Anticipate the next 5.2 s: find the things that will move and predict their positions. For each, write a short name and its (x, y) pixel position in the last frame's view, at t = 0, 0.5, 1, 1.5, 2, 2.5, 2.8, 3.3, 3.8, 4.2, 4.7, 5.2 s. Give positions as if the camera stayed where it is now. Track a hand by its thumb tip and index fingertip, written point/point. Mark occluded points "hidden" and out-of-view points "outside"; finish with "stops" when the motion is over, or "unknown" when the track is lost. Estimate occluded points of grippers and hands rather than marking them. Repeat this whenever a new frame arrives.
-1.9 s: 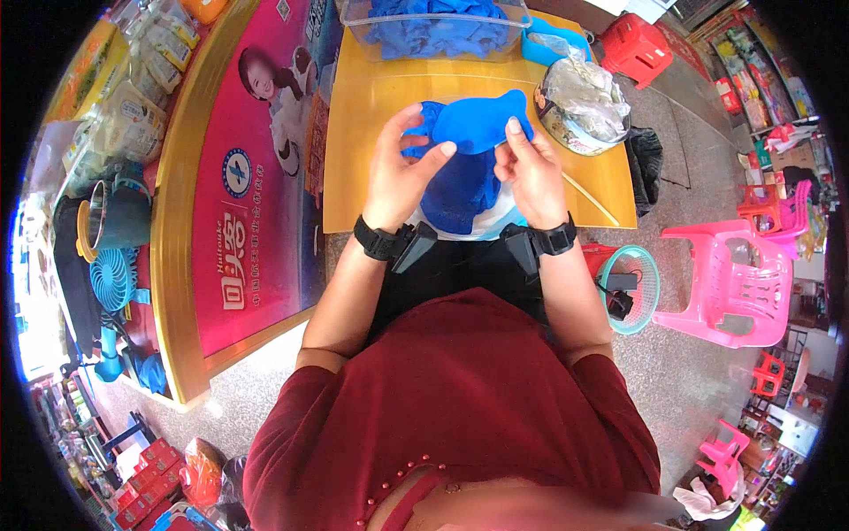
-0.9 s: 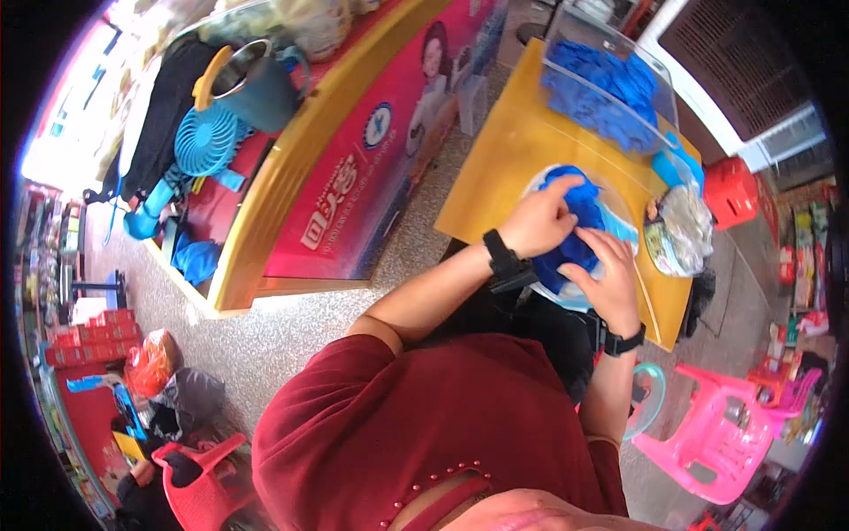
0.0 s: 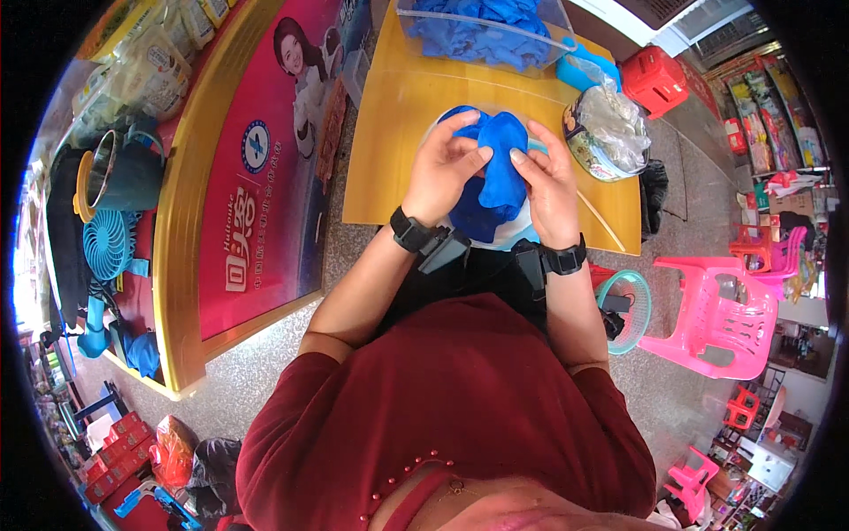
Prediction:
blue fabric piece: (501, 157) (490, 164) (494, 176) (492, 162) (493, 173) (493, 178) (501, 165) (480, 163) (492, 163) (490, 163) (491, 171) (500, 165)
left hand: (487, 153)/(476, 117) (489, 155)/(475, 124) (493, 157)/(482, 128) (483, 160)/(480, 121) (484, 162)/(493, 134) (495, 150)/(491, 129) (508, 173)/(506, 141) (463, 166)/(478, 132) (481, 172)/(481, 131) (471, 164)/(469, 126) (487, 159)/(500, 151) (486, 159)/(487, 131)
right hand: (515, 156)/(528, 126) (480, 174)/(498, 168) (501, 167)/(501, 170) (489, 178)/(492, 181) (506, 165)/(507, 169) (503, 177)/(504, 161) (504, 175)/(506, 171) (489, 192)/(486, 194) (507, 173)/(508, 176) (504, 175)/(504, 178) (510, 162)/(509, 162) (527, 169)/(534, 162)

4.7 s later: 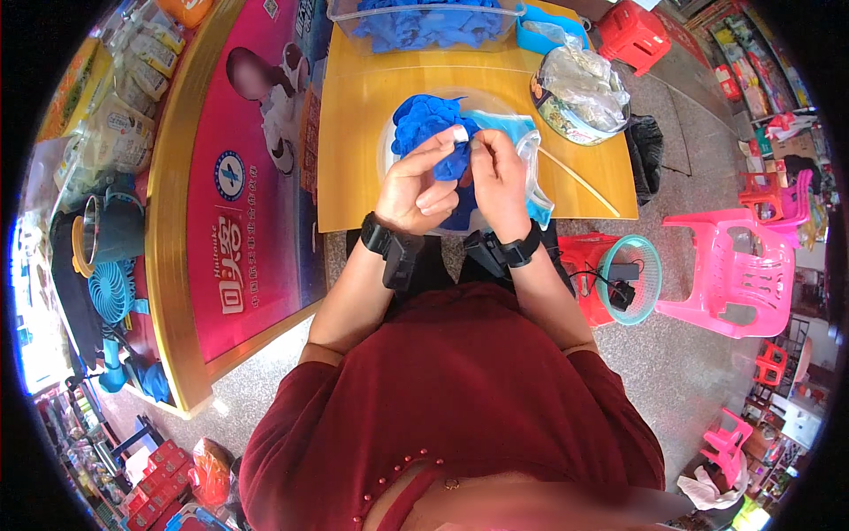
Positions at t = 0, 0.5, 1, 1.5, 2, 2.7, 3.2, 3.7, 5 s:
blue fabric piece: (454, 157) (460, 149) (456, 149) (454, 150) (437, 140) (430, 139) (457, 150) (463, 154) (442, 162)
thin wooden stick: (578, 179) (578, 179) (578, 179) (578, 179) (578, 179) (515, 175) (506, 182) (501, 178) (480, 187)
left hand: (442, 146)/(456, 135) (445, 146)/(444, 117) (463, 151)/(463, 128) (442, 143)/(436, 120) (428, 131)/(434, 124) (410, 121)/(426, 117) (446, 138)/(454, 136) (461, 153)/(457, 152) (425, 133)/(446, 132)
right hand: (475, 144)/(475, 144) (487, 149)/(494, 139) (486, 146)/(490, 138) (464, 153)/(467, 162) (526, 145)/(527, 133) (510, 180)/(512, 173) (491, 177)/(495, 171) (487, 174)/(485, 174) (471, 177)/(464, 181)

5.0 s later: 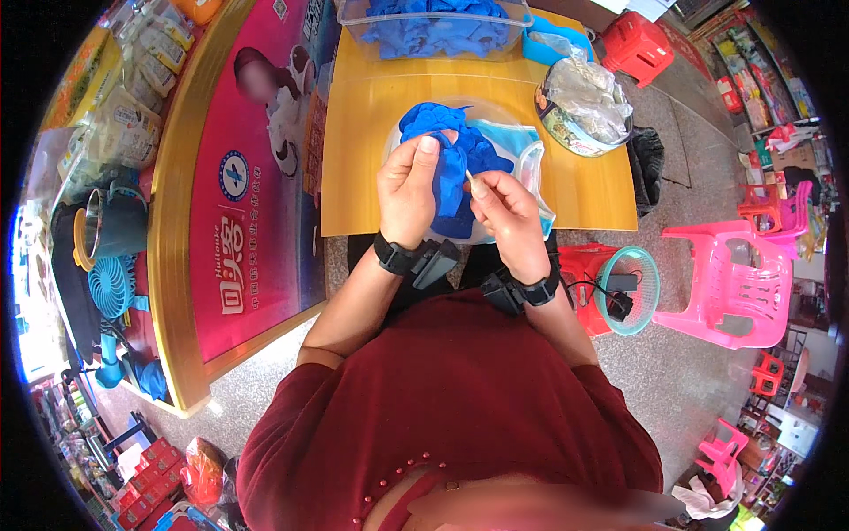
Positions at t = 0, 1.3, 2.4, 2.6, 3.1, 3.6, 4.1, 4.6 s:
blue fabric piece: (447, 170) (440, 160) (464, 152) (474, 156) (436, 160) (412, 143) (393, 146) (388, 140)
thin wooden stick: (486, 196) (495, 160) (497, 183) (490, 183) (476, 184) (464, 192) (494, 179) (498, 183)
left hand: (432, 141)/(452, 141) (418, 133)/(427, 132) (460, 156)/(459, 157) (471, 163)/(467, 165) (419, 131)/(439, 130) (406, 132)/(417, 138) (385, 128)/(395, 123) (380, 121)/(388, 117)
right hand: (475, 186)/(469, 189) (490, 167)/(484, 179) (485, 170)/(479, 174) (488, 169)/(480, 169) (469, 175)/(462, 190) (453, 182)/(451, 191) (552, 188)/(557, 192) (602, 292)/(609, 271)

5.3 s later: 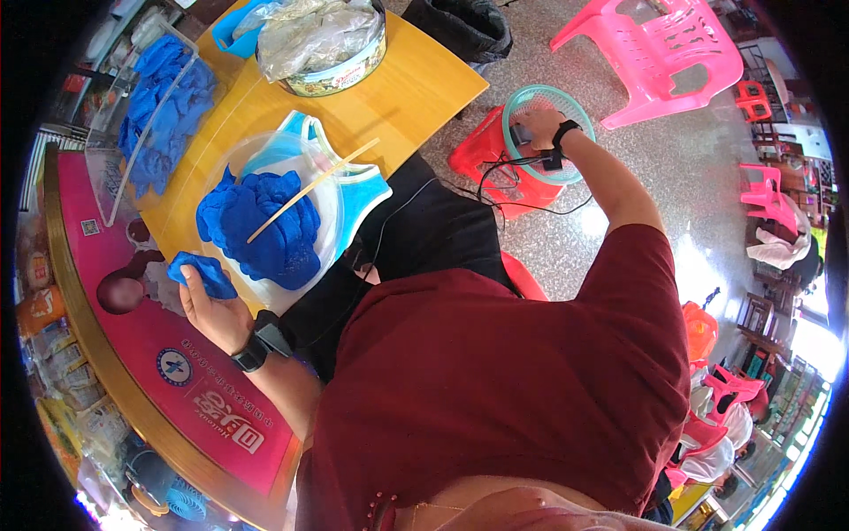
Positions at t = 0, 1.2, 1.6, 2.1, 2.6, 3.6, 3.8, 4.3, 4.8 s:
blue fabric piece: (203, 273) (213, 268) (212, 268) (214, 265) (213, 268) (213, 266) (214, 265) stops
dark gray power bank: (524, 133) (529, 122) (529, 119) (534, 125) (534, 126) (535, 129) (535, 131) (534, 130) (542, 133)
left hand: (183, 270)/(189, 259) (194, 265)/(199, 255) (193, 266)/(199, 258) (197, 262)/(202, 253) (195, 266)/(197, 256) (194, 265)/(200, 256) (195, 263)/(199, 254) (198, 256)/(205, 246) (197, 254)/(202, 240)
right hand: (531, 147)/(516, 124) (528, 140)/(531, 114) (533, 135)/(526, 112) (530, 129)/(538, 123) (546, 146)/(548, 131) (553, 152)/(549, 125) (551, 151)/(550, 125) (550, 152)/(545, 130) (362, 179)/(357, 171)

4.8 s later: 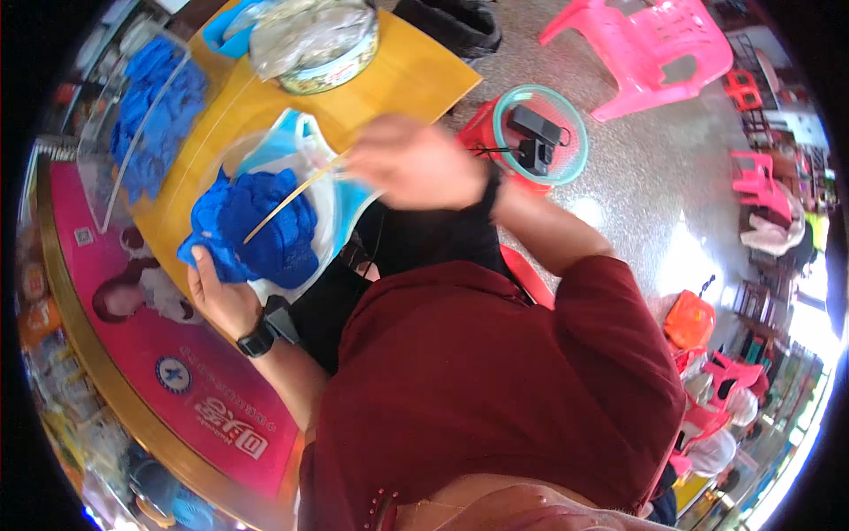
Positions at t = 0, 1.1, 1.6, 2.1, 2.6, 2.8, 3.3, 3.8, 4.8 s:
blue fabric piece: (212, 258) (208, 258) (222, 248) (223, 250) (236, 240) (236, 240) (226, 240) (218, 249) (217, 249)
thin wooden stick: (302, 189) (285, 230) (320, 193) (317, 217) (273, 233) (267, 227) (265, 233) (268, 230) (263, 234)
left hand: (195, 252)/(200, 238) (186, 256)/(195, 240) (204, 245)/(214, 232) (205, 248)/(219, 229) (221, 243)/(231, 213) (216, 238)/(229, 215) (199, 245)/(219, 218) (195, 251)/(196, 228) (188, 242)/(193, 231)
right hand: (363, 172)/(358, 165) (287, 241)/(283, 239) (293, 214)/(287, 202) (280, 239)/(278, 238) (267, 236)/(271, 238) (270, 232)/(273, 238) (264, 233)/(263, 234) (255, 235)/(255, 236) (254, 239)/(249, 240)

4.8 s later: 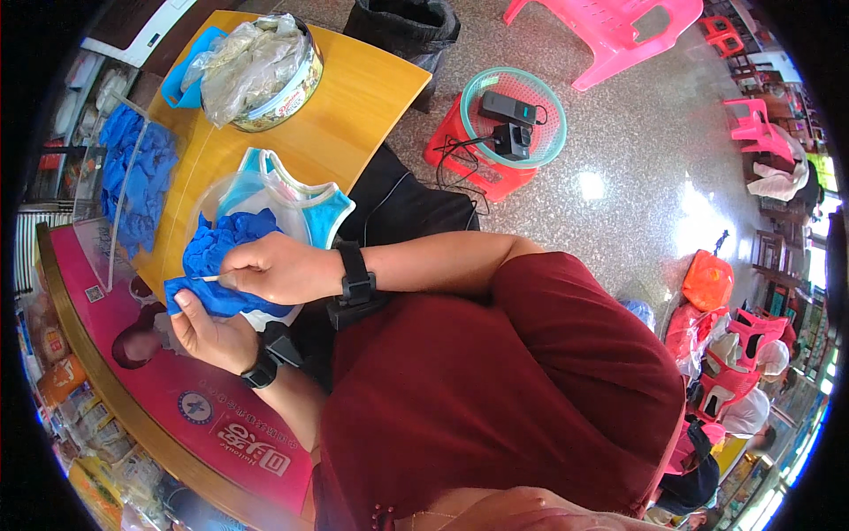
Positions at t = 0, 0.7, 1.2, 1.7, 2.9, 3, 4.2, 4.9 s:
thin wooden stick: (241, 276) (273, 271) (273, 271) (273, 271) (234, 285) (237, 277) (288, 240) (281, 257)
left hand: (179, 295)/(183, 284) (188, 296)/(190, 281) (183, 301)/(190, 291) (181, 302)/(186, 291) (172, 300)/(180, 284) (175, 292)/(184, 279) (184, 289)/(200, 269) (191, 296)/(207, 267)
right hand: (233, 283)/(230, 284) (275, 248)/(266, 237) (518, 108)/(520, 92) (522, 126)/(518, 107) (251, 300)/(229, 282) (249, 297)/(231, 283) (270, 265)/(260, 259) (252, 275)/(260, 285)

